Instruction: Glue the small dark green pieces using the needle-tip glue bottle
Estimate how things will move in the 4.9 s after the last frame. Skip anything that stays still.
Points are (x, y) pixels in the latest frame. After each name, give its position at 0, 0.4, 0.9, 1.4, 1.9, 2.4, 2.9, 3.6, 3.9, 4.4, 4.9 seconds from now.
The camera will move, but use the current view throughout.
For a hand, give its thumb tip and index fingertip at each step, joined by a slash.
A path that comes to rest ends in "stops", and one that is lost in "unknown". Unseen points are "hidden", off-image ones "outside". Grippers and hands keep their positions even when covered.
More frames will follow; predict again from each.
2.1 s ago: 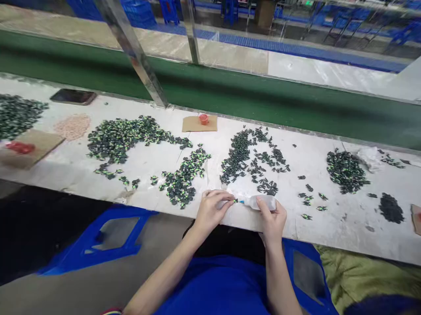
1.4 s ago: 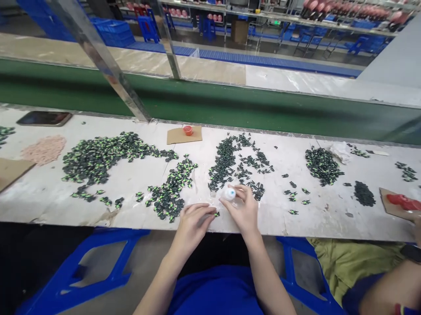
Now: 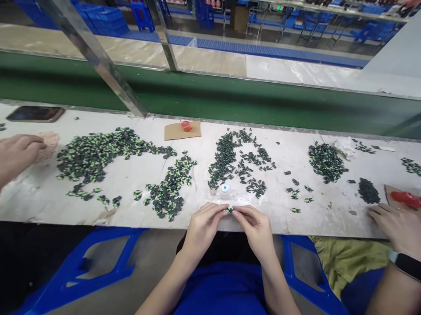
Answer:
needle-tip glue bottle: (225, 191) (225, 191) (225, 191) (225, 191) (225, 191) (223, 191) (248, 202) (245, 197) (244, 197) (246, 199) (250, 199)
black and lime green piece: (228, 210) (230, 213) (231, 219) (231, 229) (286, 190) stops
black and lime green piece: hidden hidden hidden hidden hidden (191, 183) (222, 202) stops
left hand: (223, 211)/(230, 209) (224, 211)/(231, 213) (224, 214)/(233, 218) (225, 224)/(235, 228) (185, 186)/(187, 184) (188, 186)/(194, 186) (217, 203)/(221, 197) stops
right hand: (233, 213)/(230, 210) (231, 215)/(230, 208) (231, 220)/(232, 225) (231, 229)/(236, 235) (286, 195)/(285, 194) (219, 195)/(223, 185) (247, 202)/(249, 204) (247, 193)/(249, 203) (246, 194)/(249, 203) (248, 194)/(250, 203) (254, 194)/(253, 202)

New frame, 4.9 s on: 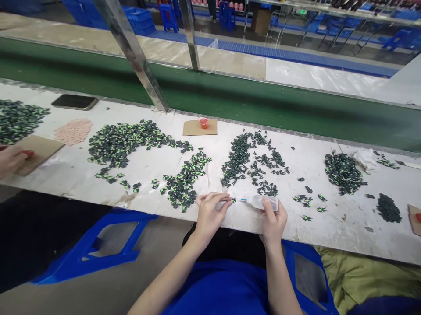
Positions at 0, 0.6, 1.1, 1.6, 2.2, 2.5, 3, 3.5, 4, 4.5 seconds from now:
needle-tip glue bottle: (262, 202) (242, 194) (241, 190) stops
black and lime green piece: (234, 199) (232, 204) (234, 204) (235, 206) (241, 211) (239, 214) (240, 216) (242, 215) stops
small dark green piece: hidden hidden hidden (277, 188) (244, 210) (242, 212) hidden hidden hidden hidden
left hand: (229, 201)/(230, 199) (229, 203)/(232, 203) (231, 205)/(232, 206) (232, 206)/(234, 206) (236, 210)/(240, 211) (234, 211)/(240, 214) (232, 212)/(241, 215) (239, 216)/(241, 208) (232, 215)/(241, 204) (238, 214)/(246, 203)
right hand: (266, 198)/(264, 205) (241, 197)/(249, 184) (275, 196)/(272, 198) (279, 186)/(274, 188) (246, 211)/(240, 212) (243, 214)/(239, 215) (244, 216)/(241, 221) (248, 220)/(243, 219) (246, 220)/(243, 218) (247, 221)/(245, 222)

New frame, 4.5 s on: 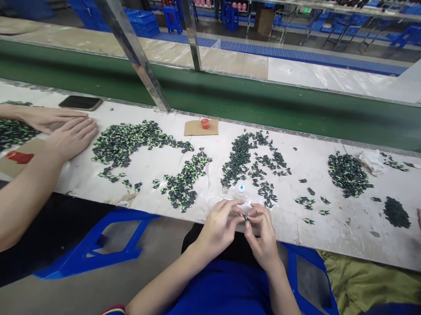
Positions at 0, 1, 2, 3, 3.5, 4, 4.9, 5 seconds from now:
needle-tip glue bottle: (241, 190) (247, 195) (259, 208) (258, 208) (269, 209) (241, 194) (239, 190) (239, 190)
black and lime green piece: hidden (212, 184) (234, 202) (234, 202) (234, 203) (223, 204) (243, 211) (244, 213)
left hand: (238, 216)/(246, 205) (211, 184)/(216, 185) (231, 204)/(233, 202) (230, 202)/(232, 203) (231, 202)/(233, 202) (218, 204)/(221, 205) (237, 210)/(244, 210) (236, 210)/(244, 210)
right hand: (248, 223)/(245, 224) (238, 198)/(246, 193) (258, 205)/(264, 217) (258, 205)/(263, 217) (269, 205)/(269, 215) (234, 199)/(244, 186) (253, 216)/(251, 219) (248, 217)/(247, 219)

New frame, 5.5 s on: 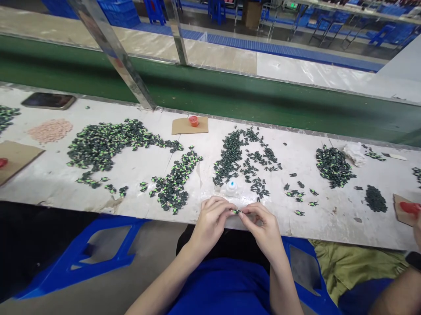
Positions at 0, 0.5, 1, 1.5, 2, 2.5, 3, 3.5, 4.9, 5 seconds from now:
needle-tip glue bottle: (232, 186) (232, 186) (232, 186) (232, 186) (232, 186) (237, 189) (260, 201) (247, 196) stops
black and lime green piece: (236, 212) (238, 215) (236, 220) (238, 219) (287, 187) stops
black and lime green piece: hidden hidden hidden hidden hidden (195, 175) (218, 196) (223, 199) stops
left hand: (230, 208)/(236, 211) (233, 210)/(239, 216) (231, 214)/(238, 220) (232, 219)/(235, 214) (183, 178)/(185, 175) (191, 173)/(196, 177) (216, 196)/(218, 197) stops
right hand: (240, 214)/(239, 216) (241, 218)/(239, 219) (238, 220)/(243, 226) (241, 218)/(242, 224) (283, 191)/(295, 185) (229, 192)/(237, 188) (266, 197)/(259, 199) (249, 192)/(249, 197) stops

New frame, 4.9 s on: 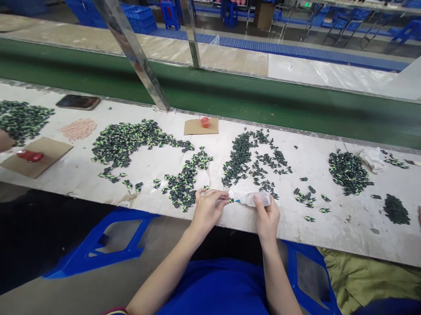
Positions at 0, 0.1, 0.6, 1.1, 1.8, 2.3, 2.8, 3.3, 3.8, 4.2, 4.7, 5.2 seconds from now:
needle-tip glue bottle: (256, 199) (258, 200) (247, 202) (247, 222) (247, 222) (247, 222) (247, 222) (247, 222) (247, 222) (240, 219) (254, 220) (284, 213)
black and lime green piece: (231, 200) (231, 200) (225, 203) (226, 203) (240, 204) (245, 209) (252, 212) (253, 213) (261, 211) hidden hidden hidden
small dark green piece: hidden hidden hidden (277, 199) (247, 205) (247, 209) hidden hidden hidden hidden hidden hidden
left hand: (225, 199)/(228, 200) (225, 199)/(228, 200) (223, 205)/(225, 206) (223, 203)/(226, 205) (235, 203)/(239, 204) (242, 208)/(245, 211) (249, 215)/(254, 213) (249, 215)/(254, 214) (247, 218)/(254, 206) (224, 215)/(245, 216) (236, 218)/(240, 201) (217, 192)/(217, 194)
right hand: (255, 195)/(257, 202) (258, 196)/(258, 203) (234, 202)/(247, 195) (279, 199)/(280, 198) (248, 207)/(246, 204) (247, 212)/(245, 212) (253, 215)/(254, 209) (256, 217)/(258, 202) (266, 214)/(266, 204) (287, 208)/(289, 197) (244, 228)/(245, 211) (278, 218)/(278, 211)

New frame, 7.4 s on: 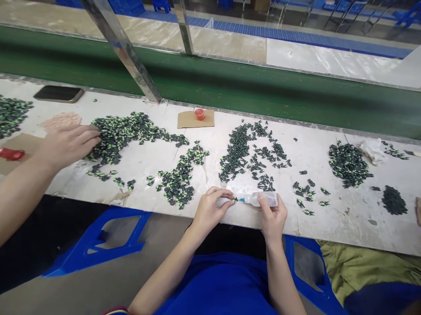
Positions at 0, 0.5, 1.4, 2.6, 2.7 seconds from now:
needle-tip glue bottle: (262, 199) (271, 201) (237, 188) (257, 194) (254, 196)
black and lime green piece: (235, 199) (235, 199) (225, 198) (228, 192) (228, 192)
left hand: (232, 202)/(234, 197) (231, 201)/(234, 196) (220, 199)/(224, 198) (225, 195)/(231, 192) (225, 194)/(231, 192)
right hand: (260, 194)/(263, 201) (270, 195)/(270, 202) (281, 191)/(274, 186) (256, 190)/(258, 198) (254, 192)/(257, 200)

